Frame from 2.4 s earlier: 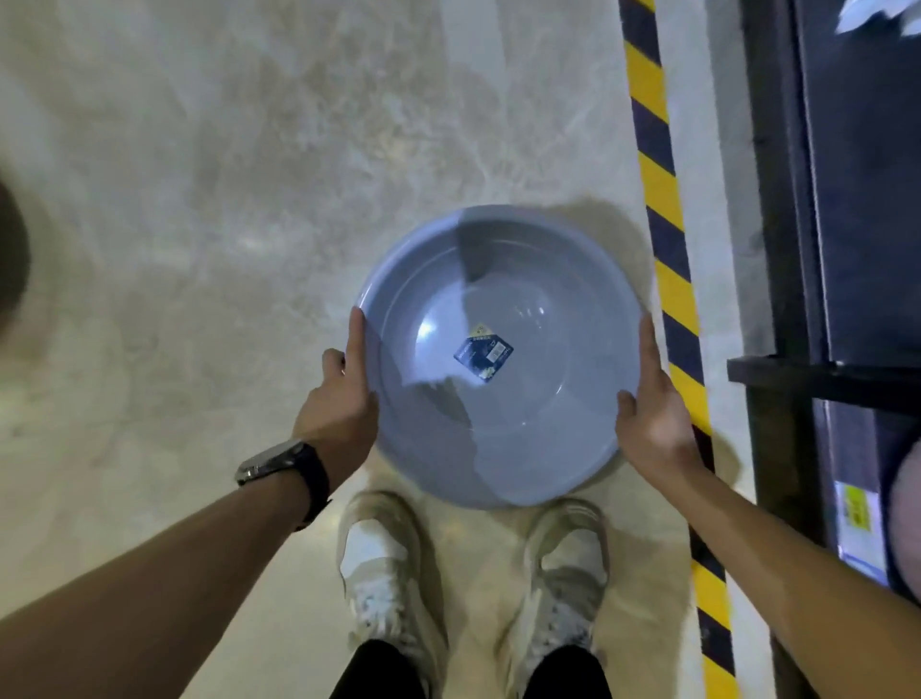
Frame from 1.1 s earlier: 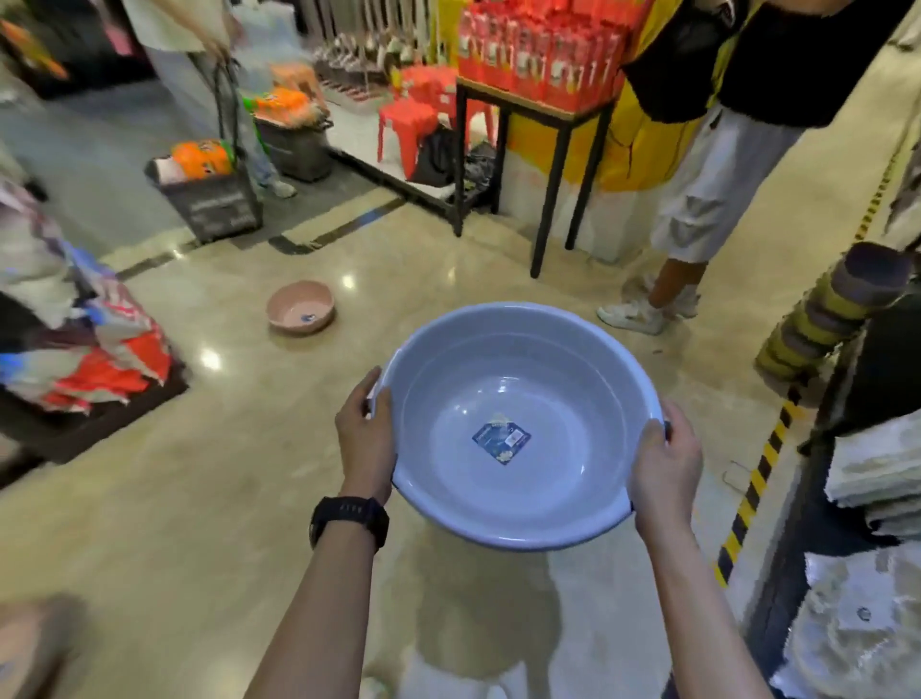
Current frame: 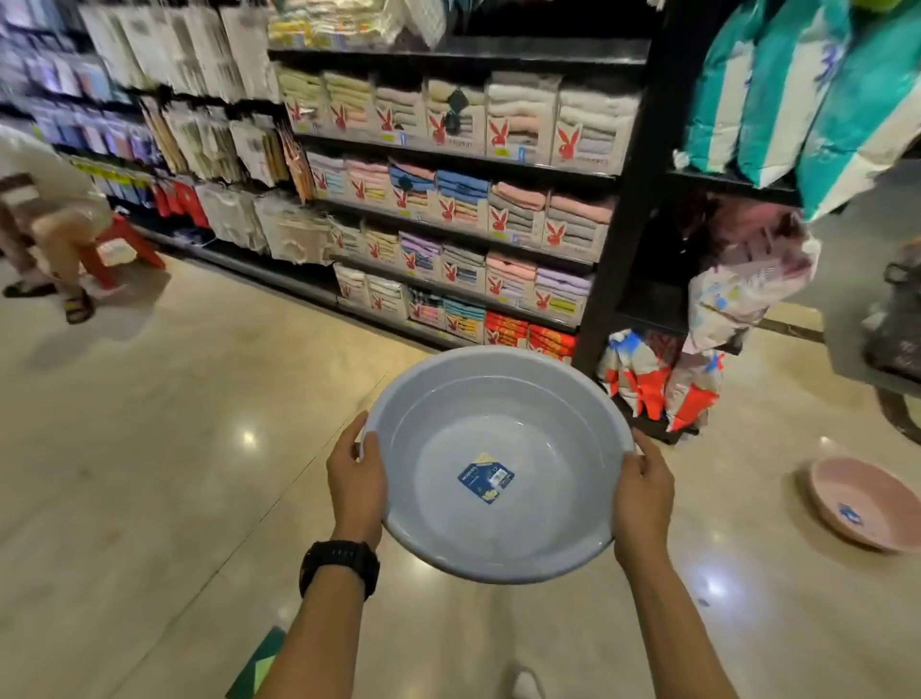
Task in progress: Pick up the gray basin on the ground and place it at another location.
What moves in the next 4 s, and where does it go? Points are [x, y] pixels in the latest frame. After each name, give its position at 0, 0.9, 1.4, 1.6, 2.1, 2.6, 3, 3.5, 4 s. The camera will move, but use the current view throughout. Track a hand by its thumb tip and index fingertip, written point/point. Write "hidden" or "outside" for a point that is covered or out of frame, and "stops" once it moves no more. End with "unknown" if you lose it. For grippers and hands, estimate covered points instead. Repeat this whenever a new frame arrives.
gray plastic basin: [501, 464] [407, 360] [424, 411] [432, 423] [435, 444] [433, 446] [441, 439] stops
left hand: [373, 432]/[365, 409] [364, 407]/[361, 398] [387, 449]/[377, 442] [396, 457]/[387, 449] [400, 479]/[389, 471] [400, 489]/[391, 474] [413, 496]/[393, 479] [447, 400]/[441, 377] [524, 329]/[541, 292]
right hand: [634, 450]/[633, 426] [491, 390]/[498, 384] [480, 431]/[485, 426] [486, 447]/[490, 438] [483, 468]/[486, 458] [484, 469]/[486, 462] [483, 475]/[492, 461] [488, 391]/[503, 371] [567, 358]/[605, 332]

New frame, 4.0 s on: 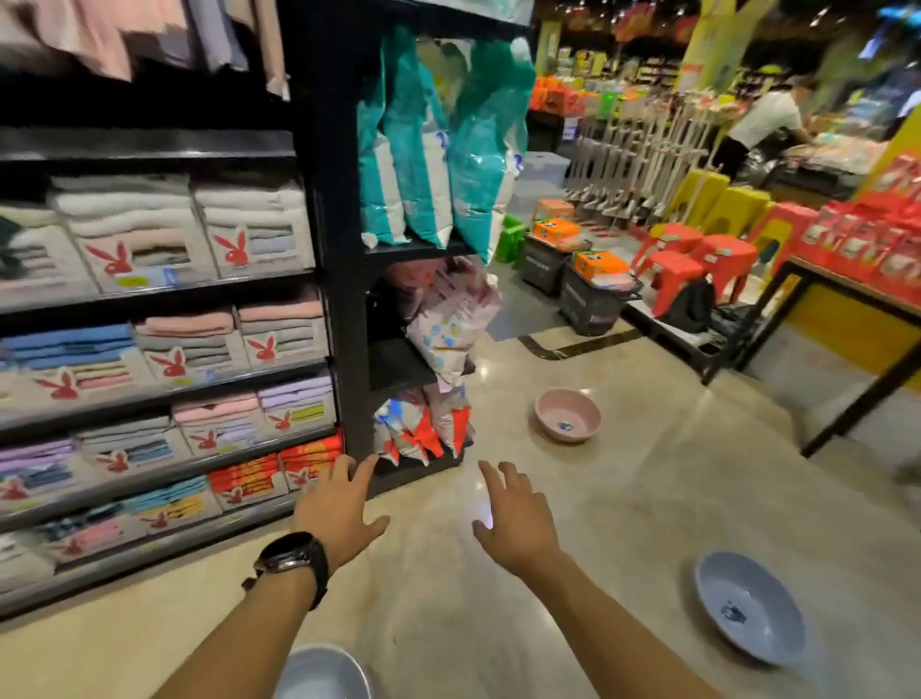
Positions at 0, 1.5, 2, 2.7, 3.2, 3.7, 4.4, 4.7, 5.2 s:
gray plastic basin: [750, 607] [750, 607] [750, 607] [750, 607] [750, 607] [754, 604] [855, 536] [914, 461] outside
left hand: [394, 513]/[375, 452] outside [899, 535]/[887, 499] [758, 588]/[747, 561] [717, 604]/[717, 572] [712, 587]/[711, 561] [803, 480]/[789, 471] [851, 404]/[837, 396] [893, 359]/[865, 346]
right hand: [473, 515]/[483, 457] outside outside [830, 626]/[833, 613] [799, 644]/[805, 616] [806, 632]/[816, 616] outside outside outside

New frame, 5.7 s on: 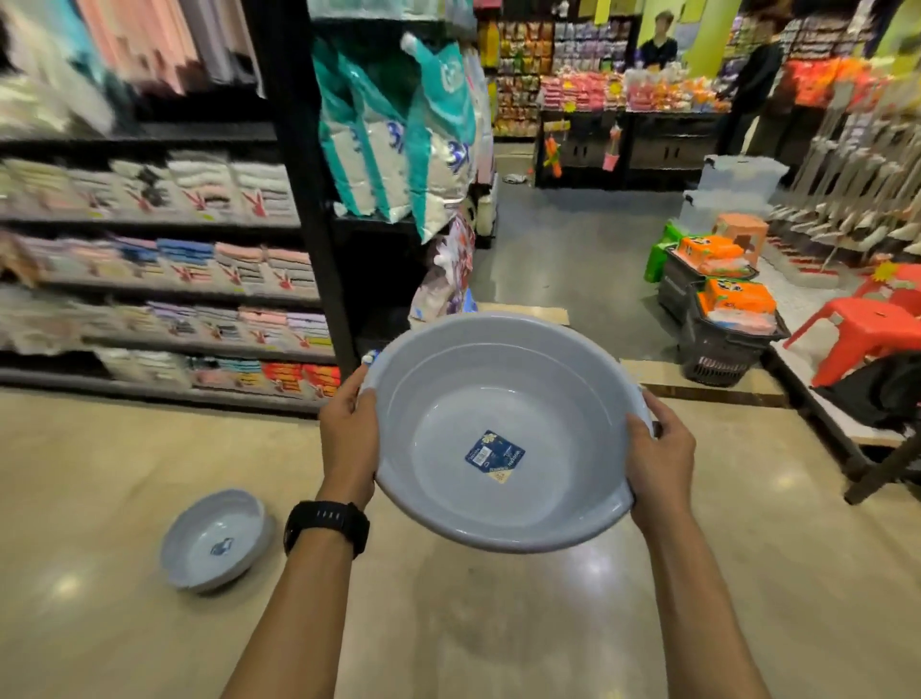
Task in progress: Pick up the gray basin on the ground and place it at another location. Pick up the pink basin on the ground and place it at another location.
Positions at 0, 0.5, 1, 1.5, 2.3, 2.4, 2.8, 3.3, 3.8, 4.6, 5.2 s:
gray plastic basin: [504, 431] [200, 460] [100, 448] [93, 428] [166, 481] [181, 499] [206, 530] [218, 543] [234, 543] [234, 543] hidden
left hand: [378, 386]/[385, 357] outside outside outside [86, 497]/[68, 502] [101, 515]/[85, 520] [146, 545]/[132, 550] [161, 570]/[143, 568] [174, 547]/[157, 544] [191, 341]/[196, 316] [356, 372]/[379, 337]
right hand: [631, 415]/[639, 386] [293, 402]/[298, 371] [167, 375]/[167, 353] [148, 357]/[155, 345] [194, 435]/[192, 427] [209, 454]/[214, 444] [236, 486]/[238, 477] [250, 501]/[249, 486] [237, 497]/[245, 479] [231, 345]/[256, 314] [396, 415]/[439, 392]

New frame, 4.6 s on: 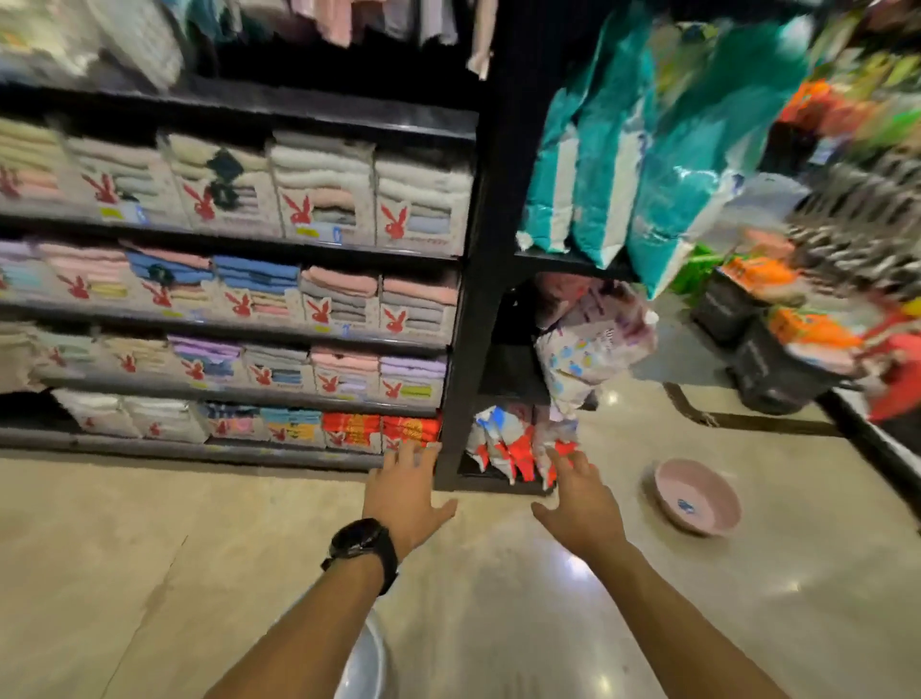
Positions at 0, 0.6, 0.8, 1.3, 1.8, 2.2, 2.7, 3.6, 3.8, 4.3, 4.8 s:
pink plastic basin: [696, 497] [696, 497] [696, 497] [696, 497] [696, 497] [696, 497] [696, 497] [695, 494] [707, 475] [781, 368] [829, 311]
left hand: [458, 496]/[437, 441] [861, 604]/[850, 527] [906, 608]/[894, 535] [833, 484]/[822, 442] [821, 417]/[815, 382] [826, 398]/[813, 370] [741, 420]/[728, 404] [664, 477]/[662, 461] [673, 454]/[669, 443] [741, 336]/[731, 329] [789, 278]/[773, 271]
right hand: [531, 503]/[548, 443] outside outside [916, 528]/outside outside outside [837, 455]/[846, 449] [742, 513]/[749, 503] [758, 485]/[762, 476] [852, 376]/[850, 370] [903, 299]/[891, 290]

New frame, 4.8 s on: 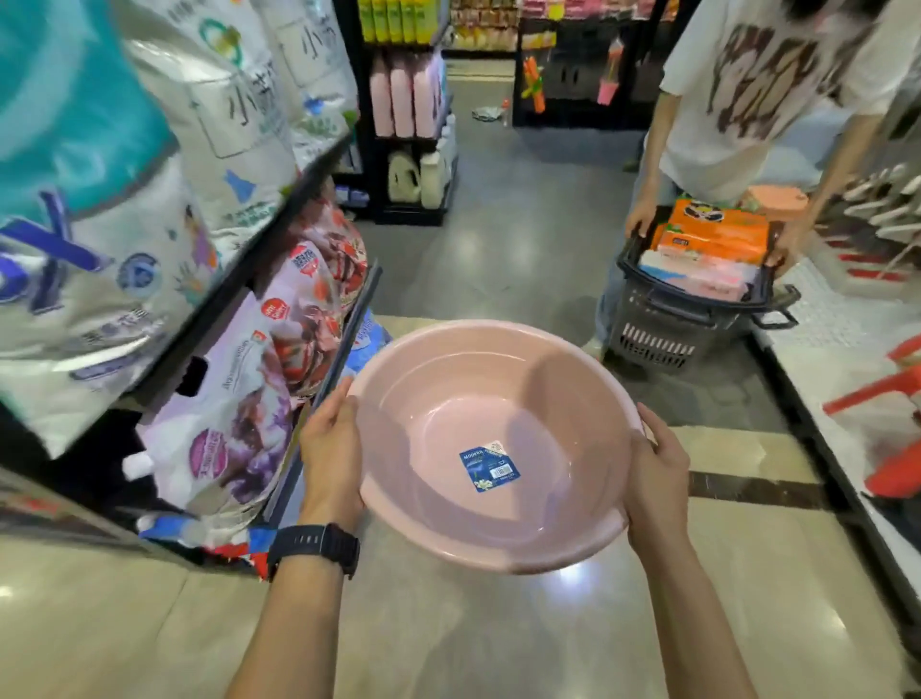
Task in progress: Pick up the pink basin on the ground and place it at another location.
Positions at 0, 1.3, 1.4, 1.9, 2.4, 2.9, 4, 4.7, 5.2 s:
pink plastic basin: [494, 445] outside outside outside outside outside outside outside outside
right hand: [637, 433]/[632, 402] outside outside outside outside outside outside outside outside

